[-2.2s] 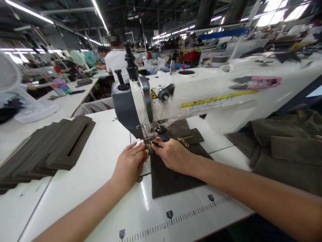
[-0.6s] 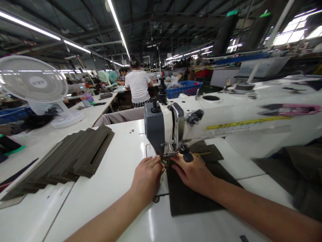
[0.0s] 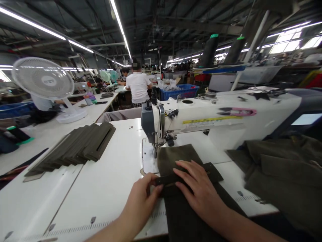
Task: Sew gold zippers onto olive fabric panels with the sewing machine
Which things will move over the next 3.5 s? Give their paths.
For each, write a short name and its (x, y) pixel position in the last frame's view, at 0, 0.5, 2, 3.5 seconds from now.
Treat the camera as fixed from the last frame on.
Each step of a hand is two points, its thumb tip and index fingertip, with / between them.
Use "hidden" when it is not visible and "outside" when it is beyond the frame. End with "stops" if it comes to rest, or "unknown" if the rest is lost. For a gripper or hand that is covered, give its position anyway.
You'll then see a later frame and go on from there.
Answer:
olive fabric panel with gold zipper: (185, 192) (180, 205) (183, 208) (176, 211)
left hand: (160, 186)/(161, 185) (159, 189)/(154, 187) (151, 201)/(150, 187) (150, 202)/(150, 189)
right hand: (181, 181)/(174, 171) (174, 193)/(169, 194) (168, 178)/(171, 177) (164, 212)/(164, 216)

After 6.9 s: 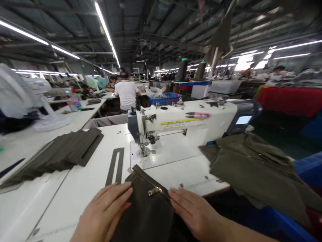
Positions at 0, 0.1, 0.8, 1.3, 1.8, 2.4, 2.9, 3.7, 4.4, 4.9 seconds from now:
olive fabric panel with gold zipper: (148, 210) (147, 213) (162, 203) (160, 178) (162, 176) (166, 177) (163, 178) (166, 177) (170, 183) (170, 181)
olive slotted zipper facing strip: (115, 168) (115, 168) (115, 168) (115, 168) (115, 168) (115, 168) (115, 168) (133, 177) (147, 185) (150, 180)
left hand: (126, 209)/(133, 193) (131, 205)/(140, 193) (152, 167)/(150, 165) (136, 181)/(142, 182) (159, 202)/(146, 174) (154, 204)/(145, 164) (144, 192)/(142, 190) unknown
right hand: (182, 209)/(170, 203) (177, 209)/(165, 205) (176, 163)/(179, 168) (159, 213)/(161, 224) (167, 161)/(171, 163) (170, 151)/(167, 151) (150, 175)/(145, 164) (152, 174)/(144, 162) (155, 175)/(147, 163) (153, 173)/(146, 160)

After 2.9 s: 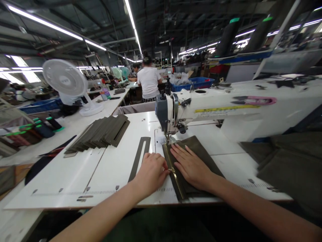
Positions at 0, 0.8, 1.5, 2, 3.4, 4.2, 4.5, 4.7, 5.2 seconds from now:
olive fabric panel with gold zipper: (191, 168) (196, 168) (199, 175) (200, 173) (198, 170) (194, 158) (194, 153) (194, 153) (195, 155)
olive slotted zipper facing strip: (140, 157) (158, 167) (176, 178) (177, 176) (175, 173) (176, 165) stops
right hand: (176, 163)/(170, 151) (179, 162)/(170, 150) (182, 163)/(173, 151) (179, 162)/(172, 147) (181, 164)/(172, 150) (182, 156)/(172, 145) stops

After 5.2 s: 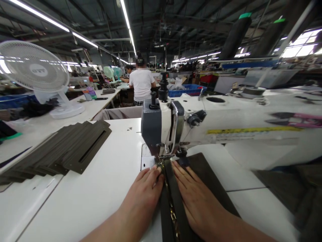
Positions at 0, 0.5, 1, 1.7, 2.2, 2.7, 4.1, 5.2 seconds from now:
olive fabric panel with gold zipper: (200, 198) (199, 198) (193, 188) (200, 195) (197, 179) (192, 171) stops
olive slotted zipper facing strip: (172, 203) (169, 202) (167, 193) (167, 192) (167, 177) (164, 167) stops
left hand: (158, 184)/(167, 177) (159, 184)/(168, 177) (157, 183)/(166, 178) (158, 200)/(167, 195) (158, 182)/(166, 180) (156, 176)/(163, 174) (166, 193)/(164, 198) (165, 200)/(165, 200)
right hand: (180, 193)/(166, 172) (176, 192)/(164, 172) (177, 201)/(166, 178) outside/(171, 238) (178, 214)/(170, 215) (172, 191)/(167, 190) (171, 162)/(172, 166) (173, 159)/(171, 160)

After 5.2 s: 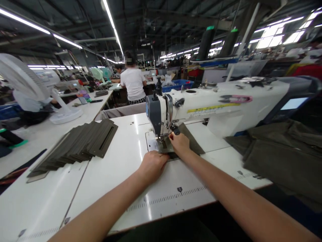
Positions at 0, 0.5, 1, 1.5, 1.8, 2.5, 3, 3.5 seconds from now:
olive fabric panel with gold zipper: (184, 141) (183, 140) (184, 139) (182, 139) (182, 138) (182, 135) (180, 134) (179, 135)
left hand: (168, 160)/(168, 162) (162, 160)/(167, 154) (166, 156)/(169, 155) (166, 152)/(168, 152) (166, 152)/(168, 152) (163, 147)/(165, 146) (159, 146)/(164, 146) (159, 146)/(162, 146)
right hand: (171, 137)/(170, 139) (175, 158)/(167, 153) (175, 155)/(170, 158) (175, 155)/(170, 156) (177, 158)/(170, 158) (171, 146)/(164, 142) (170, 144)/(165, 144) (168, 144)/(165, 144)

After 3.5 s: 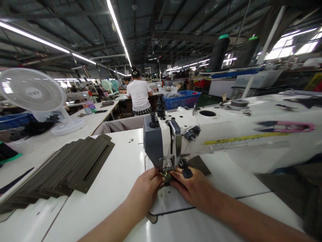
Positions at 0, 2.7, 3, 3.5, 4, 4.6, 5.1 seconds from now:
olive fabric panel with gold zipper: (189, 168) (215, 211) (204, 215) (206, 213) (205, 208) (200, 207) (197, 204)
olive slotted zipper facing strip: (167, 175) (197, 178) (196, 177) (200, 174) (199, 170) (195, 169) (194, 168)
left hand: (161, 182)/(166, 183) (170, 198)/(173, 194) (161, 186)/(166, 183) (164, 187)/(167, 186) (165, 184)/(167, 185) (164, 180)/(164, 185) (164, 178)/(163, 183)

